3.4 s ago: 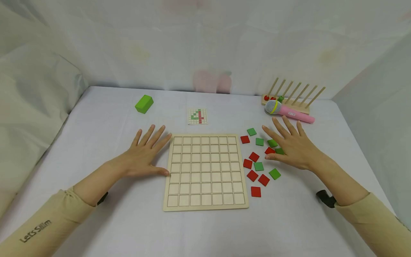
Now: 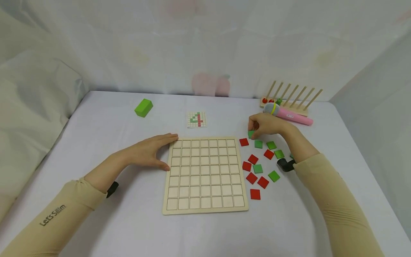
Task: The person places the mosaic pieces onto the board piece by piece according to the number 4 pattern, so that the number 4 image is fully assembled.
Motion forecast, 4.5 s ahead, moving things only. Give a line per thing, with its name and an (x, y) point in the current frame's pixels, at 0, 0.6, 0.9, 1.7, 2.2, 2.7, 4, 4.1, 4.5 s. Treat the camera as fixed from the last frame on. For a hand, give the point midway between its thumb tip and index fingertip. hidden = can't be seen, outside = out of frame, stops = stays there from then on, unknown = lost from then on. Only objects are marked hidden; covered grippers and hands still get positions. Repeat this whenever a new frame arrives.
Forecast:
mint green square tile: (251, 134) (245, 132) (237, 131) (221, 135) (216, 139) (213, 141) stops
right hand: (248, 134) (240, 130) (232, 128) (216, 132) (210, 136) (207, 139) stops

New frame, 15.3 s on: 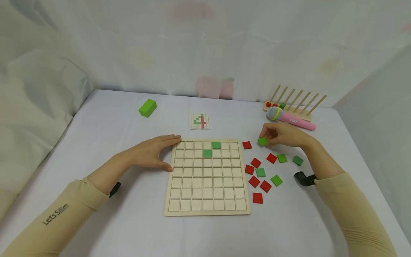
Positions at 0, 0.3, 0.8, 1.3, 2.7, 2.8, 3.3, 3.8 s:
lime green square tile: (262, 142) (251, 135) (228, 138) (210, 140) (198, 162) stops
right hand: (260, 142) (248, 136) (224, 138) (205, 139) (193, 160) (193, 160) (193, 160) (200, 151)

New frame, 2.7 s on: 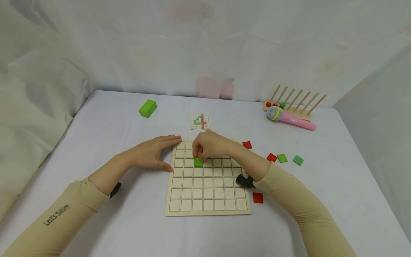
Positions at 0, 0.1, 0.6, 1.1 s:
right hand: (193, 161) (193, 161) (194, 160) (200, 151)

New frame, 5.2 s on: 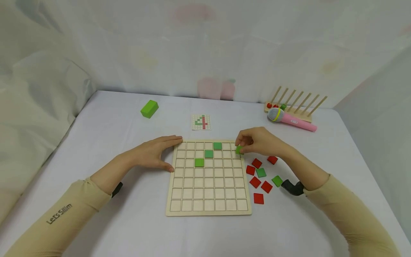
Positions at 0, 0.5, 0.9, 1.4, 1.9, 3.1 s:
lime green square tile: (239, 150) (216, 153) (201, 155) (192, 159) (190, 168) (189, 172)
right hand: (235, 150) (210, 151) (197, 154) (187, 157) (184, 167) (185, 169)

